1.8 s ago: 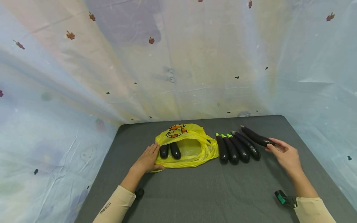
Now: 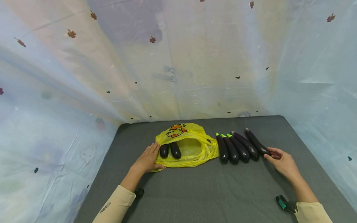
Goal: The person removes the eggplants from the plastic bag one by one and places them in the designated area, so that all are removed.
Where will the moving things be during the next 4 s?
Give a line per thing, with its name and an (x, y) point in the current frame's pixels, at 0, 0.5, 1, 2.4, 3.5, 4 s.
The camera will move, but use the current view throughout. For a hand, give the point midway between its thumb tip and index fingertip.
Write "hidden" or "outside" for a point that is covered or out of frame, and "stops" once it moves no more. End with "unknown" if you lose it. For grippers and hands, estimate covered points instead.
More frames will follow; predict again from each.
right hand: (265, 152) (266, 152) (262, 145) (219, 147) (191, 153) (183, 155)

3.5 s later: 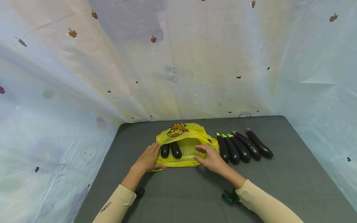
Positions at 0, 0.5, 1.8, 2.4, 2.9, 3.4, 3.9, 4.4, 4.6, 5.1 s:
dark purple eggplant with green stem: (175, 147) (175, 147) (175, 147) (175, 147) (176, 147) (181, 147) (187, 149) (192, 150) (195, 150) (203, 152)
right hand: (192, 153) (184, 155) (176, 154) (174, 154) (177, 154) (183, 152) (189, 154) (195, 155) (198, 156) (207, 156)

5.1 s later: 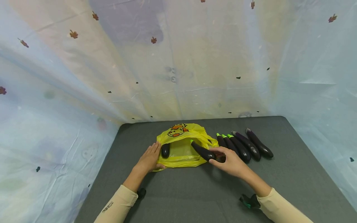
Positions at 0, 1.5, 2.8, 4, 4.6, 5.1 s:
dark purple eggplant with green stem: (203, 152) (230, 142) (260, 134) (266, 141) stops
right hand: (207, 156) (237, 148) (265, 140) (272, 147) (273, 149) (275, 148)

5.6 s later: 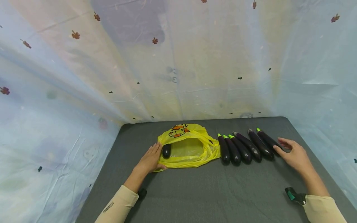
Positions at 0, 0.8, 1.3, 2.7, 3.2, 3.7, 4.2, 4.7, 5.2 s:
right hand: (274, 143) (247, 144) (229, 147) (190, 154) (179, 155) (173, 155) (167, 154) (165, 154) (163, 156)

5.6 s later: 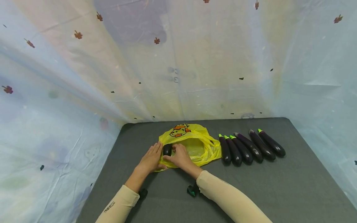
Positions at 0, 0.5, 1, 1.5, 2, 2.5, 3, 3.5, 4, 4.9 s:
dark purple eggplant with green stem: (168, 148) (169, 148) (175, 147) (181, 148) (188, 150) (195, 151) (204, 153) (215, 151) (228, 148) (257, 138)
right hand: (165, 154) (168, 154) (174, 152) (181, 153) (189, 156) (198, 157) (207, 158) (221, 157) (236, 154) (263, 144)

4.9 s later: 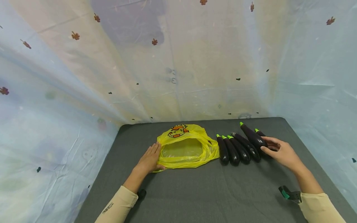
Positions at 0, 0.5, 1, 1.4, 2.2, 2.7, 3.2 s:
dark purple eggplant with green stem: (254, 138) (266, 135) (273, 134) (276, 136) (277, 140) stops
right hand: (260, 143) (271, 141) (278, 140) (282, 142) (283, 146) stops

